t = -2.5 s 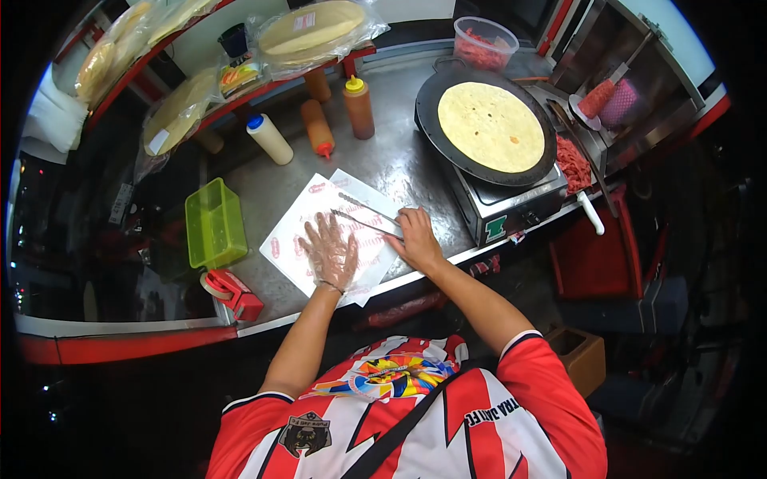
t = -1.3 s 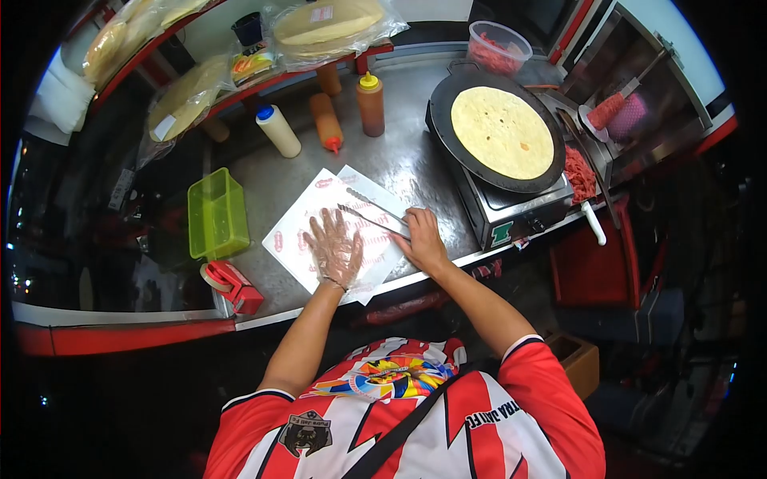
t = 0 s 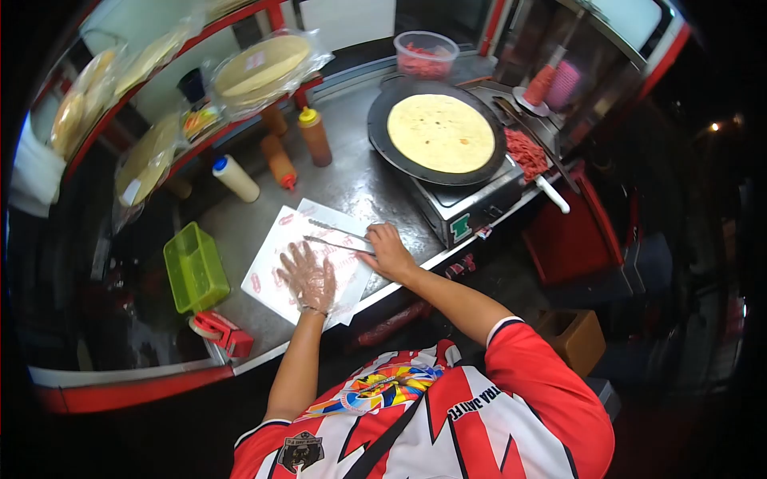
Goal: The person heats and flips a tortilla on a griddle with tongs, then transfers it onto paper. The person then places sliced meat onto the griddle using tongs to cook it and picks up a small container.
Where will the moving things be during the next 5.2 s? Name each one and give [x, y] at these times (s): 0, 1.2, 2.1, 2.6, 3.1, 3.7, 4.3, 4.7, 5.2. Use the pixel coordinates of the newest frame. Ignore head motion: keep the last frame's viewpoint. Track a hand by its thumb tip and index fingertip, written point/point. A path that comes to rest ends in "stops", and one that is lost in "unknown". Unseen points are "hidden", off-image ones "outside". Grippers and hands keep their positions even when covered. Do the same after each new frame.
metal tongs: [340, 237] [459, 139] [502, 150] [370, 245] [334, 250] [334, 250] [334, 250] [334, 250] [501, 145]
left hand: [325, 260]/[302, 243] [322, 262]/[302, 242] [320, 264]/[302, 242] [292, 271]/[282, 260] [286, 273]/[272, 262] [287, 271]/[271, 261] [293, 270]/[276, 259] [297, 268]/[282, 255] [311, 262]/[298, 249]
right hand: [359, 255]/[367, 235] [491, 152]/[487, 135] [527, 162]/[525, 149] [421, 258]/[402, 233] [310, 231]/[302, 207] [282, 174]/[290, 158] [301, 225]/[302, 209] [358, 259]/[364, 245] [524, 161]/[529, 147]

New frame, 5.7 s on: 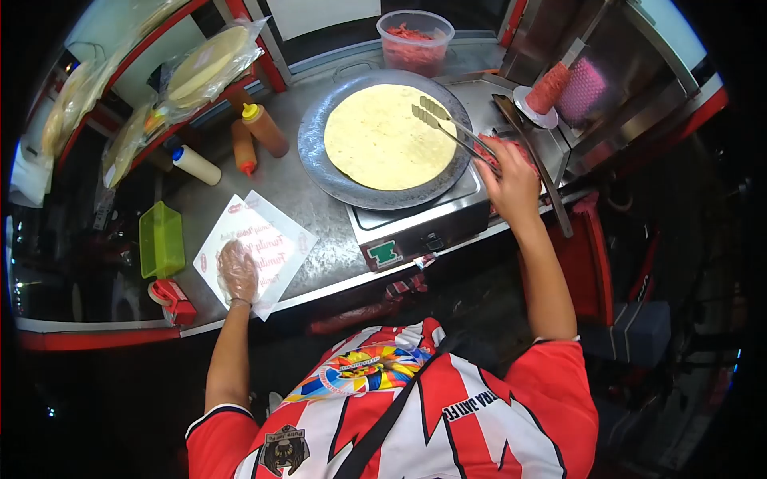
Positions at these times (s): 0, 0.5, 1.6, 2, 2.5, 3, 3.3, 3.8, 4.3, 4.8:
metal tongs: [455, 132] [459, 167] [567, 158] [564, 134] [557, 128] [569, 139] [571, 141] [453, 168] [467, 170] [434, 100]
tortilla: [391, 137] [391, 137] [391, 137] [391, 137] [391, 137] [391, 137] [391, 137] [391, 137] [391, 137] [377, 115]
right hand: [477, 161]/[485, 141] [489, 195]/[492, 172] [578, 189]/[588, 173] [568, 161]/[577, 150] [565, 156]/[572, 146] [574, 163]/[579, 151] [576, 163]/[582, 152] [483, 200]/[484, 176] [511, 189]/[503, 163] [454, 112]/[440, 90]

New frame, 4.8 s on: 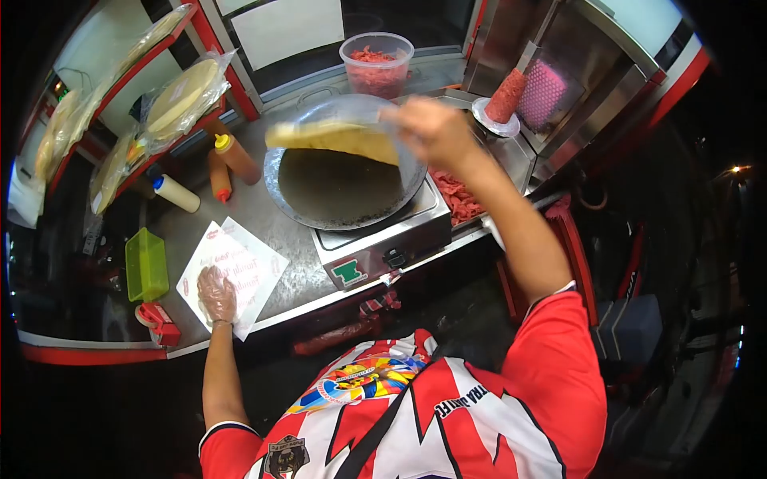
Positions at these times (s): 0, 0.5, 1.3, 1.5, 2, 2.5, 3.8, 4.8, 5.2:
metal tongs: [381, 122] [398, 174] [432, 146] [425, 153] [407, 154] [404, 141] [410, 186] [401, 186] [399, 187]
tortilla: [336, 140] [348, 161] stops
right hand: [399, 131]/[382, 112] [428, 193]/[426, 170] [447, 170]/[458, 152] [440, 174]/[450, 156] [433, 176]/[441, 154] [424, 164]/[432, 144] [435, 208]/[438, 187] [422, 211]/[426, 189] [422, 212]/[426, 189]

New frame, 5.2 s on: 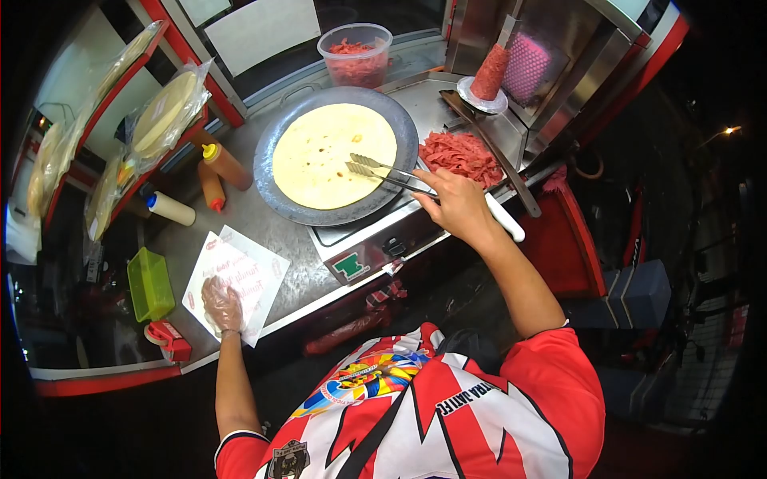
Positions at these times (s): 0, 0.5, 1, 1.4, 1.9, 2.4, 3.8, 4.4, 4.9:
metal tongs: [391, 175] [385, 168] [392, 178] [395, 176] [507, 114] [499, 105] [393, 183] [387, 188] [368, 198]
right hand: [417, 197]/[419, 174] [414, 197]/[417, 173] [416, 201]/[419, 178] [419, 198]/[423, 176] [513, 135]/[521, 125] [506, 127]/[513, 117] [422, 202]/[422, 180] [414, 211]/[422, 190] [388, 224]/[401, 208]

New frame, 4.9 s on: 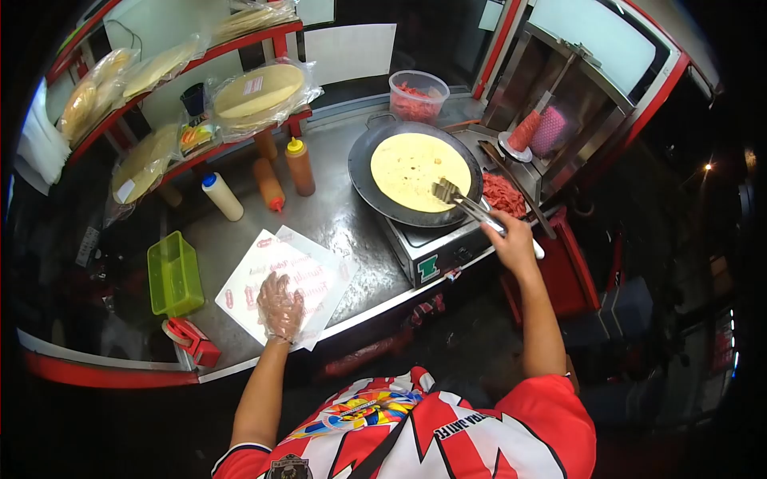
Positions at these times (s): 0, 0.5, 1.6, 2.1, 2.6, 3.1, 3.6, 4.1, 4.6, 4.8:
metal tongs: [469, 206] [477, 210] [480, 154] [464, 151] [476, 155] [459, 191] [453, 199] [458, 209] [493, 202] [433, 167]
tortilla: [421, 172] [421, 172] [419, 181] [417, 182] [420, 176] [420, 176] [420, 176] [420, 176] [420, 176] [409, 161]
right hand: [485, 224]/[490, 215] [488, 227]/[497, 216] [491, 174]/[493, 161] [477, 166]/[481, 154] [485, 175]/[492, 165] [476, 212]/[480, 197] [475, 217]/[474, 199] [482, 227]/[480, 207] [521, 211]/[512, 196] [461, 184]/[452, 171]

